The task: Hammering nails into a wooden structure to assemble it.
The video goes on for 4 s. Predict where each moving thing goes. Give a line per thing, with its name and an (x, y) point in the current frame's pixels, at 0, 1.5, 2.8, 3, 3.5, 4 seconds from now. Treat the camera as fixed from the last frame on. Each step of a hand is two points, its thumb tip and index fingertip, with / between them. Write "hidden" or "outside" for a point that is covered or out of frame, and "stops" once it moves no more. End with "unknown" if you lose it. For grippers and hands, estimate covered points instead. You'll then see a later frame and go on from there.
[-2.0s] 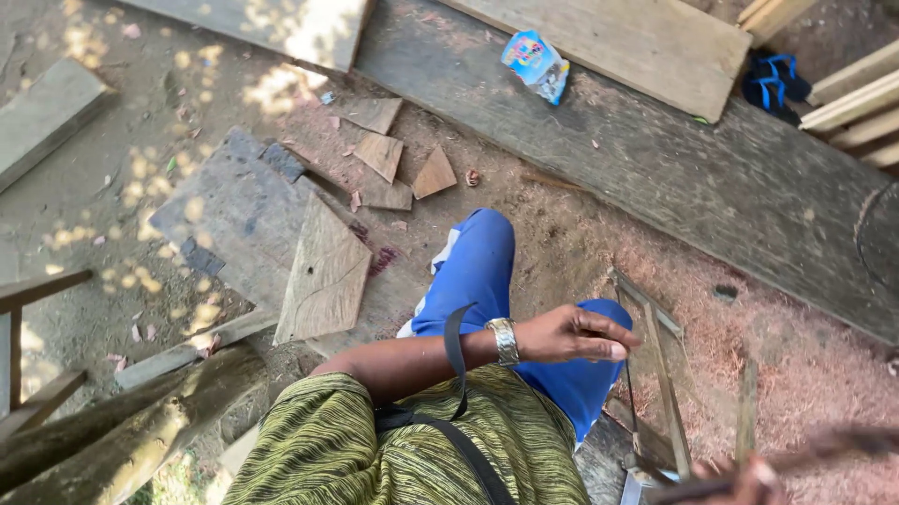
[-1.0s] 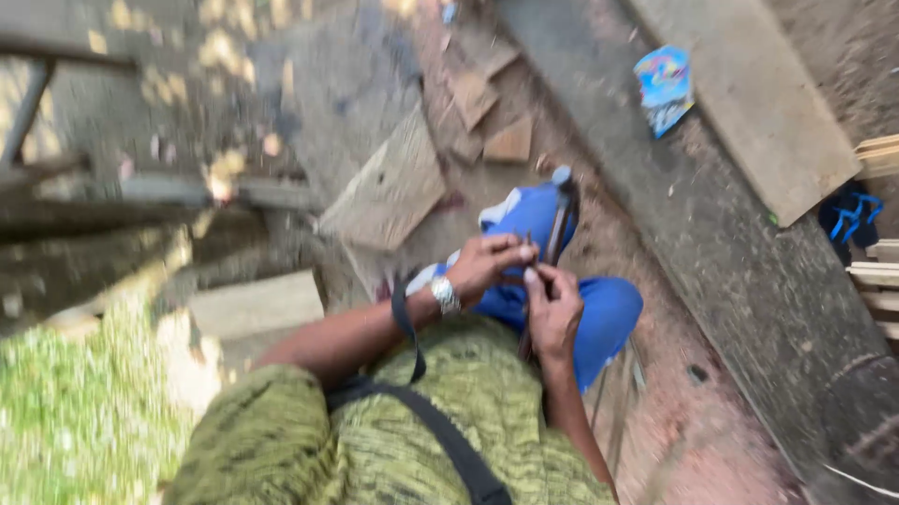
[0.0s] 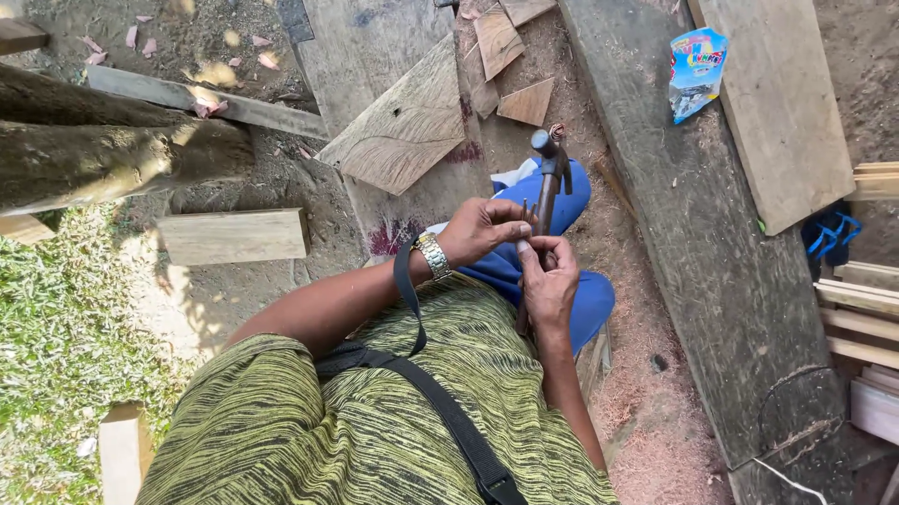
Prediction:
claw hammer: (544, 208) (521, 186) (514, 145) (544, 100) (507, 98) (509, 89)
metal nail: (525, 210) (435, 72) (441, 63) stops
left hand: (524, 230)/(531, 223) (447, 77)/(443, 61) (443, 65)/(447, 56) stops
right hand: (524, 242)/(529, 245) (508, 220)/(525, 191) (493, 201)/(498, 206) (507, 168)/(516, 153) (494, 156)/(498, 174) (501, 149)/(494, 166)

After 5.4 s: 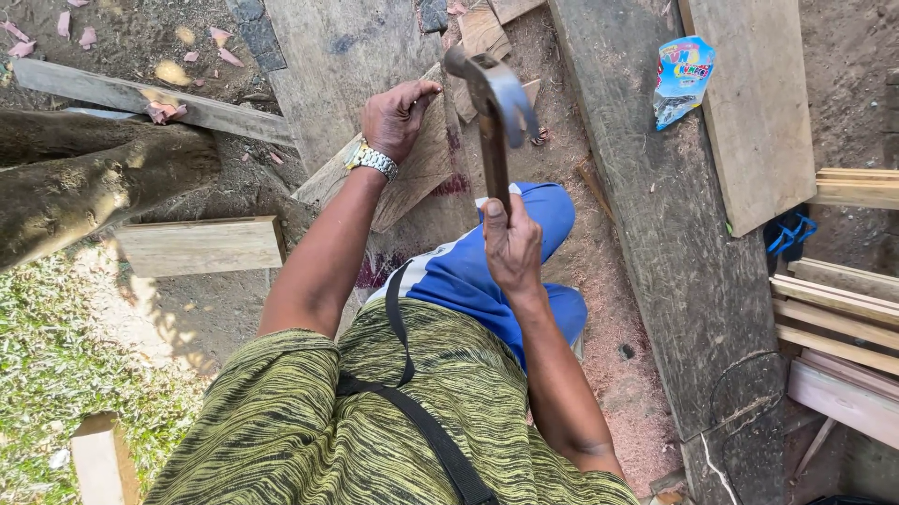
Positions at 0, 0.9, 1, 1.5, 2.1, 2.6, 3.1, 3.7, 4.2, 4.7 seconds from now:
claw hammer: (494, 140) (476, 163) (478, 208) (475, 241) (483, 237) (478, 228) (485, 232) (548, 184) (544, 145) (473, 131)
left hand: (431, 94)/(436, 86) (429, 96)/(433, 88) (431, 94)/(440, 82) (406, 95)/(402, 88) (400, 94)/(403, 98) outside (437, 280)/(465, 244) (395, 147)/(387, 114) stops
right hand: (493, 202)/(487, 212) (485, 205)/(490, 214) (487, 241)/(492, 246) (488, 281)/(505, 285) (495, 275)/(508, 281) (480, 264)/(492, 270) (481, 268)/(493, 281) (505, 244)/(497, 226) (508, 231)/(493, 222) (479, 184)/(468, 204)

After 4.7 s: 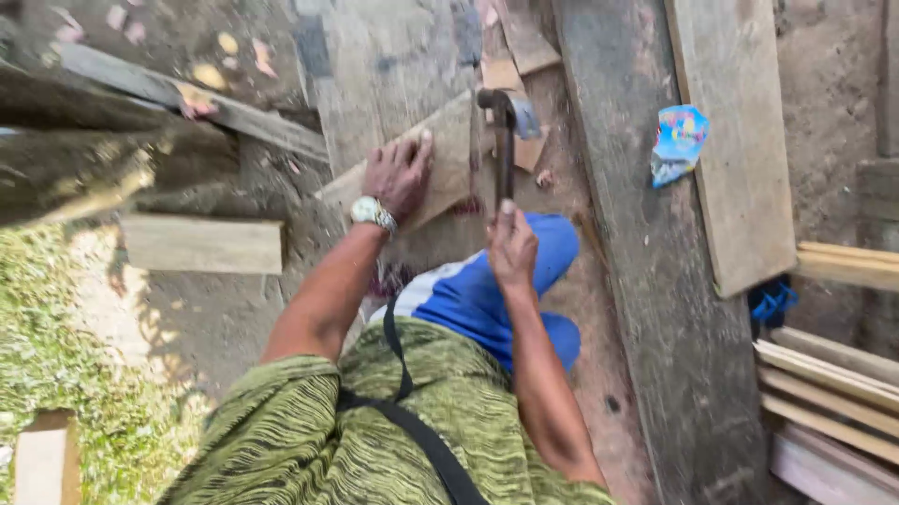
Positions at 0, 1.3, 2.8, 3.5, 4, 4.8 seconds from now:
claw hammer: (504, 154) (501, 174) (550, 229) (545, 260) (521, 251) (500, 235)
metal nail: hidden hidden (433, 194) (450, 177) (452, 179) (457, 182)
left hand: (427, 161)/(428, 131) (425, 164)/(428, 135) (420, 191)/(417, 185) (449, 182)/(455, 174) (451, 182)/(456, 175) (451, 184)/(460, 181)
right hand: (505, 202)/(491, 222) (503, 218)/(494, 231) (537, 256)/(513, 267) (532, 305)/(512, 311) (520, 299)/(500, 308) (506, 282)/(499, 291)

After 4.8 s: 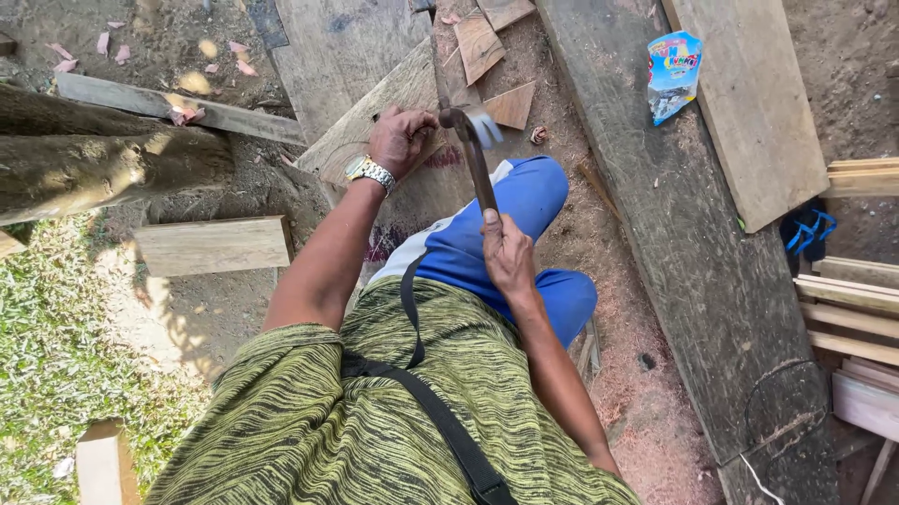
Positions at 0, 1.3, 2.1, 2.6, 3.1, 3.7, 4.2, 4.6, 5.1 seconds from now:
claw hammer: (478, 168) (516, 172) (475, 165) (524, 161) (478, 161) (509, 177) (490, 181) (476, 186) (469, 186)
angled wooden piece with drawn curve: (382, 119) (382, 119) (382, 119) (382, 119) (386, 132) (405, 118) stops
left hand: (425, 130)/(433, 125) (414, 179)/(390, 118) (414, 177)/(392, 118) (376, 149)/(336, 111) (312, 148)/(300, 160) (301, 115)/(304, 111) (333, 117)/(330, 104) (334, 119)/(334, 109) (331, 121)/(332, 111)
right hand: (490, 213)/(489, 229) (501, 220)/(503, 219) (492, 221)/(493, 223) (525, 217)/(504, 234) (479, 203)/(491, 218) (510, 222)/(492, 239) (496, 228)/(484, 244) (484, 230)/(476, 247) (479, 231)/(474, 248)

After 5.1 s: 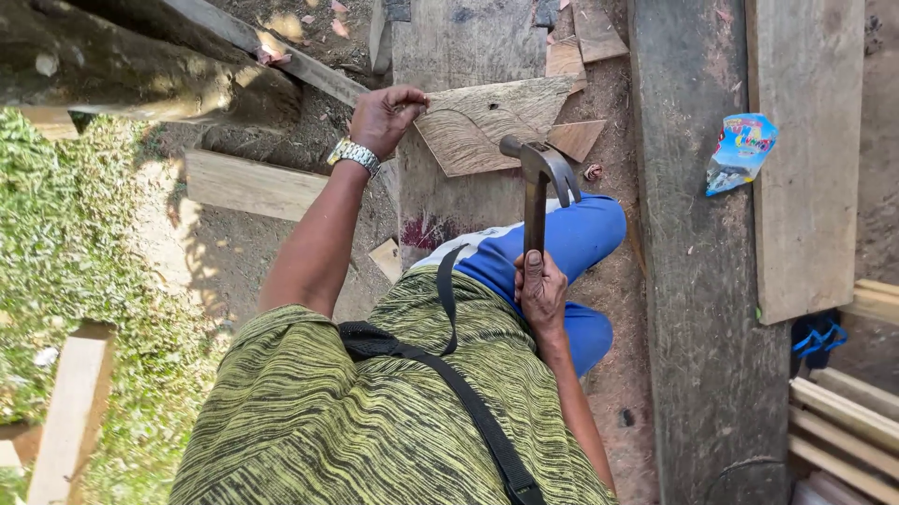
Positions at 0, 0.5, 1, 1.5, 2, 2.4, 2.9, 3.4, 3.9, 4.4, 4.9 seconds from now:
claw hammer: (535, 208) (524, 193) (504, 185) (504, 177) (497, 162) (496, 151) (468, 158) (488, 152) (494, 148) (553, 166) (506, 134)
metal nail: (426, 104) (421, 86) (434, 107) (437, 107) (434, 110) (434, 111) (432, 110) (432, 113) (425, 117) (425, 117) hidden
left hand: (423, 107)/(427, 98) (413, 90)/(414, 82) (426, 105)/(432, 98) (429, 109)/(433, 102) (427, 111)/(431, 104) (427, 112)/(431, 105) (428, 114)/(433, 106) (428, 115)/(430, 109) (386, 93)/(382, 78) (419, 94)/(392, 108) (420, 96)/(393, 106)
right hand: (533, 253)/(518, 266) (532, 231)/(515, 253) (512, 230)/(502, 250) (512, 226)/(500, 245) (506, 214)/(494, 233) (502, 214)/(488, 225) (482, 196)/(488, 218) (492, 203)/(484, 210) (505, 201)/(495, 219) (526, 237)/(501, 208) (508, 198)/(498, 215)

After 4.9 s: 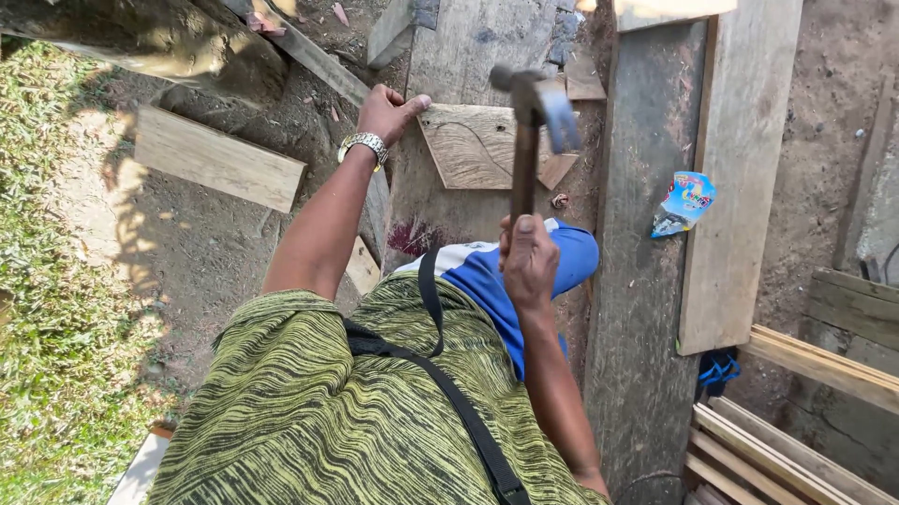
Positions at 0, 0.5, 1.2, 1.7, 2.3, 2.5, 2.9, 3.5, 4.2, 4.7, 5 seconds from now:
claw hammer: (525, 157) (485, 168) (532, 205) (549, 235) (550, 245) (544, 243) (535, 240) (538, 237) (528, 235) (545, 232) (548, 242)
metal nail: hidden hidden hidden (434, 145) (459, 158) (456, 159) (448, 168) (460, 165) stops
left hand: (429, 101)/(398, 106) (425, 98)/(394, 103) (380, 132)/(390, 124) (440, 155)/(445, 137) (460, 162)/(463, 152) (454, 160)/(459, 153) (442, 169)/(453, 166) (457, 169)/(462, 164) stops
right hand: (522, 219)/(502, 232) (486, 209)/(491, 218) (536, 257)/(508, 260) (542, 279)/(514, 283) (538, 289)/(515, 292) (535, 287)/(513, 292) (528, 285)/(508, 291) (531, 284)/(510, 289) (524, 281)/(505, 286) (535, 291)/(512, 287) (539, 300)/(515, 291)

